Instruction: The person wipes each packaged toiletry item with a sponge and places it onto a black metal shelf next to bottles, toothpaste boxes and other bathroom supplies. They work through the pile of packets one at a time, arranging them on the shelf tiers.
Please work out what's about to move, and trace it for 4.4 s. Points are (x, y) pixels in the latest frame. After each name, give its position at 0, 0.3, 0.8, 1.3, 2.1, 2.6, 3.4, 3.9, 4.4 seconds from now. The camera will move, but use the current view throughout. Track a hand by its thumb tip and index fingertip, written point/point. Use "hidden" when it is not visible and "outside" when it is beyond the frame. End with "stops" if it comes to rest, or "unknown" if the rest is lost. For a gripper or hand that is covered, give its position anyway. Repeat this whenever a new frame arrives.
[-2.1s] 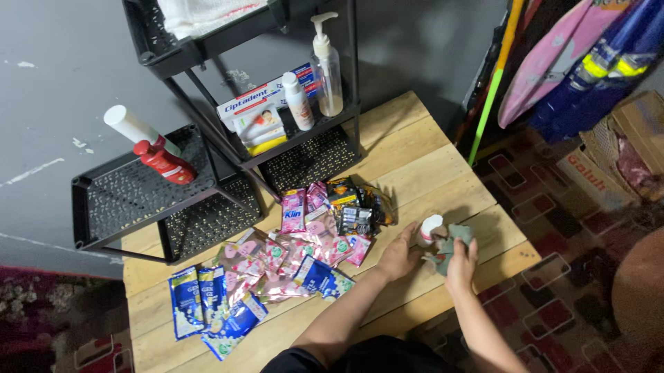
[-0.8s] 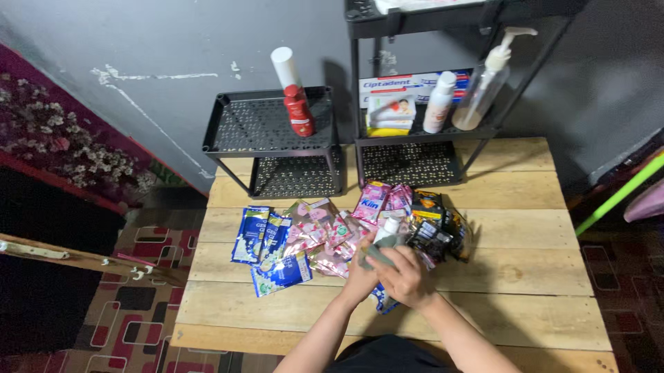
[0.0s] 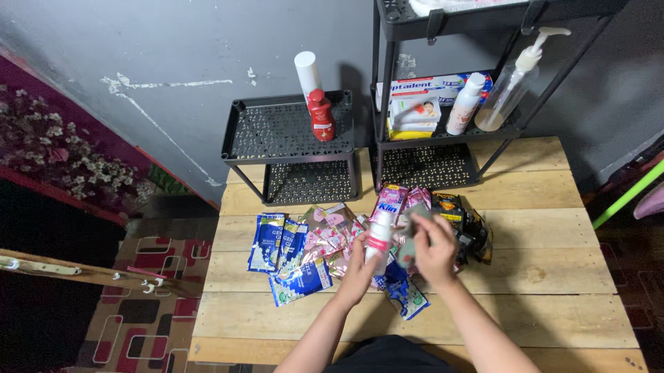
grey-green cleaning sponge cloth: (413, 228) (383, 248) (380, 240) (400, 217) (370, 217) (354, 162) (337, 130) (331, 143) (368, 223)
small white bottle with pink label: (379, 237) (382, 248) (375, 257) (371, 254) (351, 187) (358, 123) (339, 95) (335, 85) (339, 87)
left hand: (380, 256)/(374, 233) (373, 246)/(387, 245) (360, 239)/(383, 245) (352, 244)/(380, 246) (361, 198)/(345, 176) (328, 142)/(299, 113) (315, 135)/(302, 109) (327, 133)/(316, 108) (332, 175)/(324, 155)
right hand: (416, 228)/(411, 216) (381, 259)/(373, 254) (383, 244)/(379, 236) (394, 221)/(390, 212) (364, 201)/(364, 174) (355, 136)/(363, 109) (342, 98)/(341, 60) (337, 117)/(335, 81) (372, 201)/(373, 191)

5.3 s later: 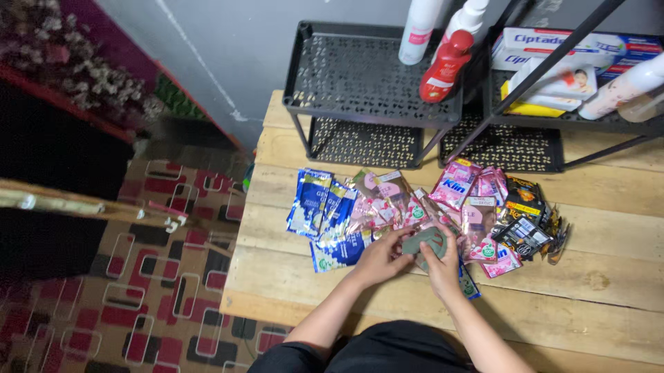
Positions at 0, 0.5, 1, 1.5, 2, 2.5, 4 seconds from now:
grey-green cleaning sponge cloth: (425, 245) (468, 256) (447, 253) (445, 248) (424, 241) (408, 225) (436, 212)
blue Gentle Gen sachet: (309, 203) (309, 203) (309, 203) (314, 194) (336, 211) (392, 254) (399, 245)
left hand: (409, 258)/(408, 231) (410, 238)/(413, 223) (390, 236)/(392, 226) (318, 206)/(293, 186) (336, 214)/(335, 198) (371, 229)/(401, 235) (369, 226)/(411, 235)
right hand: (422, 242)/(436, 222) (461, 275)/(464, 247) (449, 269)/(431, 245) (442, 257)/(435, 240) (412, 248)/(431, 225) (406, 233)/(395, 220) (425, 217)/(426, 202)

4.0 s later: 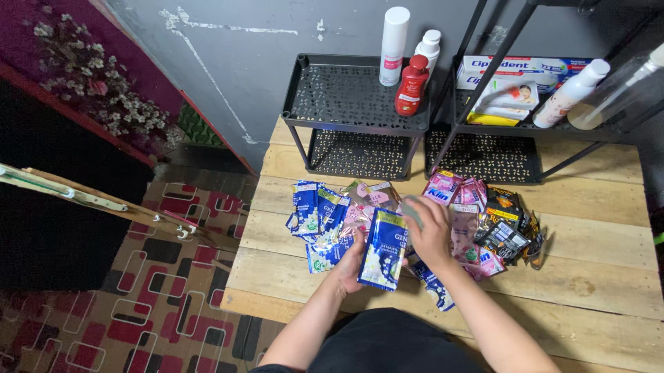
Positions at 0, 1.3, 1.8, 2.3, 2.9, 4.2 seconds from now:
grey-green cleaning sponge cloth: (413, 214) (366, 256) (365, 247) (354, 251) (397, 211) (382, 193)
blue Gentle Gen sachet: (384, 249) (381, 236) (378, 233) (372, 221) (367, 239) (327, 130)
left hand: (356, 230)/(394, 239) (378, 235)/(388, 244) (364, 237)/(381, 243) (374, 232)/(388, 232) (376, 236)/(390, 239) (315, 139)/(306, 111)
right hand: (404, 220)/(403, 205) (367, 264)/(360, 252) (362, 259)/(353, 246) (357, 262)/(349, 249) (390, 212)/(385, 199) (378, 196)/(380, 175)

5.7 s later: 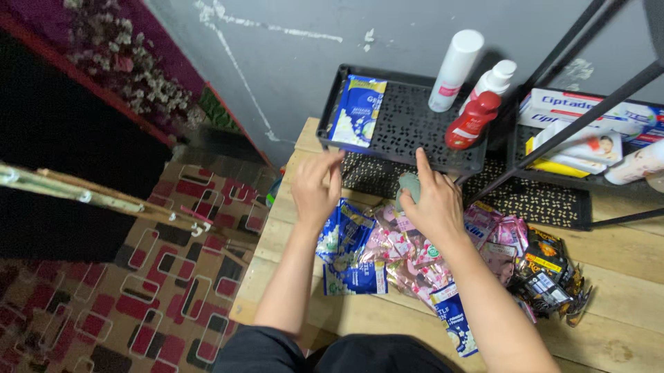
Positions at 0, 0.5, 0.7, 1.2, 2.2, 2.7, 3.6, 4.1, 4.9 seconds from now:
grey-green cleaning sponge cloth: (410, 189) (396, 264) (398, 264) (414, 261) (415, 255) (415, 251) (395, 274) (391, 279) (443, 248)
blue Gentle Gen sachet: (355, 278) (355, 278) (360, 282) (363, 281) (398, 292) (399, 289) (399, 272) (399, 276) (388, 276)
left hand: (335, 167)/(338, 157) (348, 266)/(343, 247) (351, 289)/(348, 262) (365, 280)/(368, 267) (364, 260)/(405, 266) (369, 261)/(406, 265) (373, 254)/(405, 264) (370, 252)/(398, 260) (384, 265)/(393, 246)
right hand: (407, 192)/(422, 149) (393, 270)/(392, 248) (393, 272)/(392, 249) (407, 261)/(417, 241) (413, 263)/(407, 249) (412, 260)/(408, 243) (391, 297)/(379, 286) (386, 285)/(376, 277) (441, 239)/(446, 224)

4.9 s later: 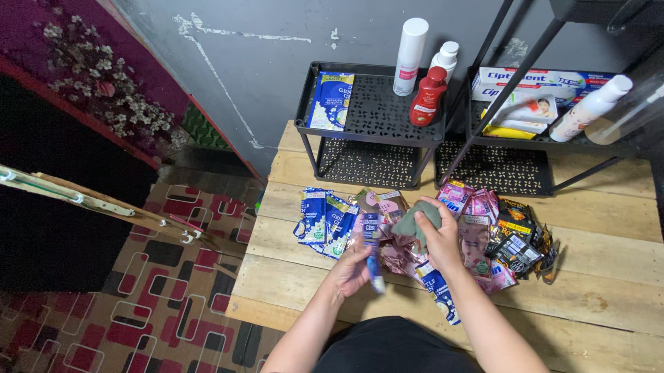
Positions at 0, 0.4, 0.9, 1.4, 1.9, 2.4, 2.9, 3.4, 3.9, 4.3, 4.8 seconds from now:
grey-green cleaning sponge cloth: (418, 221) (371, 254) (357, 266) (368, 250) (369, 246) (368, 245) (390, 171) (390, 171) (388, 175) (389, 177) (390, 180)
blue Gentle Gen sachet: (371, 252) (377, 251) (363, 229) (373, 239) (365, 238) (364, 237) (339, 146) (372, 100) (369, 112) (369, 112) (363, 111)
left hand: (368, 244)/(375, 227) (357, 234)/(382, 238) (334, 222)/(373, 218) (348, 228)/(384, 233) (350, 226)/(378, 224) (364, 233)/(374, 230) (329, 147)/(330, 126) (365, 91)/(362, 60) (342, 124)/(344, 98) (368, 125)/(365, 102) (370, 126)/(361, 105)
right hand: (416, 213)/(419, 199) (361, 265)/(358, 250) (361, 278)/(349, 263) (374, 257)/(362, 248) (368, 257)/(362, 246) (367, 257)/(361, 243) (385, 182)/(395, 145) (390, 181)/(392, 148) (388, 184)/(390, 154) stops

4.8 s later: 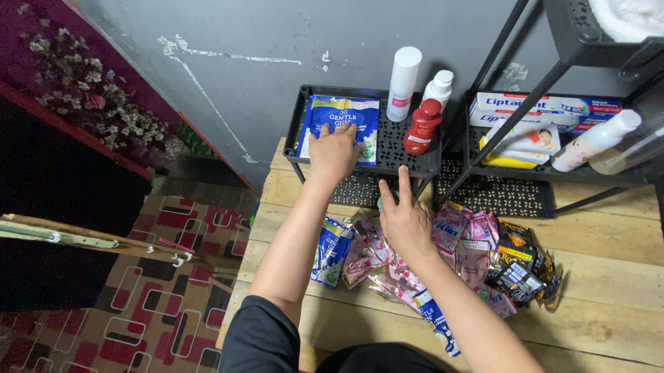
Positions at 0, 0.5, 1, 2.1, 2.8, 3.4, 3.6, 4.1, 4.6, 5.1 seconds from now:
grey-green cleaning sponge cloth: (383, 205) (385, 202) (437, 278) (436, 284) (384, 306) (396, 302) (440, 272) (416, 288) (404, 298) (440, 265)
blue Gentle Gen sachet: (438, 322) (438, 322) (438, 322) (418, 298) (411, 293) (407, 323) (407, 333) (395, 306) (403, 307) (401, 304)
left hand: (362, 147)/(353, 125) (356, 139)/(357, 120) (401, 273)/(411, 265) (393, 275)/(413, 277) (371, 263)/(409, 280) (374, 261)/(412, 274) (378, 265)/(418, 281) (356, 253)/(402, 256) (373, 257)/(410, 272) (392, 276)/(404, 270)
right hand: (384, 213)/(383, 183) (389, 209)/(385, 177) (425, 280)/(435, 256) (432, 281)/(443, 265) (395, 310)/(387, 296) (393, 312)/(384, 306) (426, 276)/(426, 262) (407, 294)/(406, 276) (399, 300)/(397, 283) (436, 259)/(443, 243)

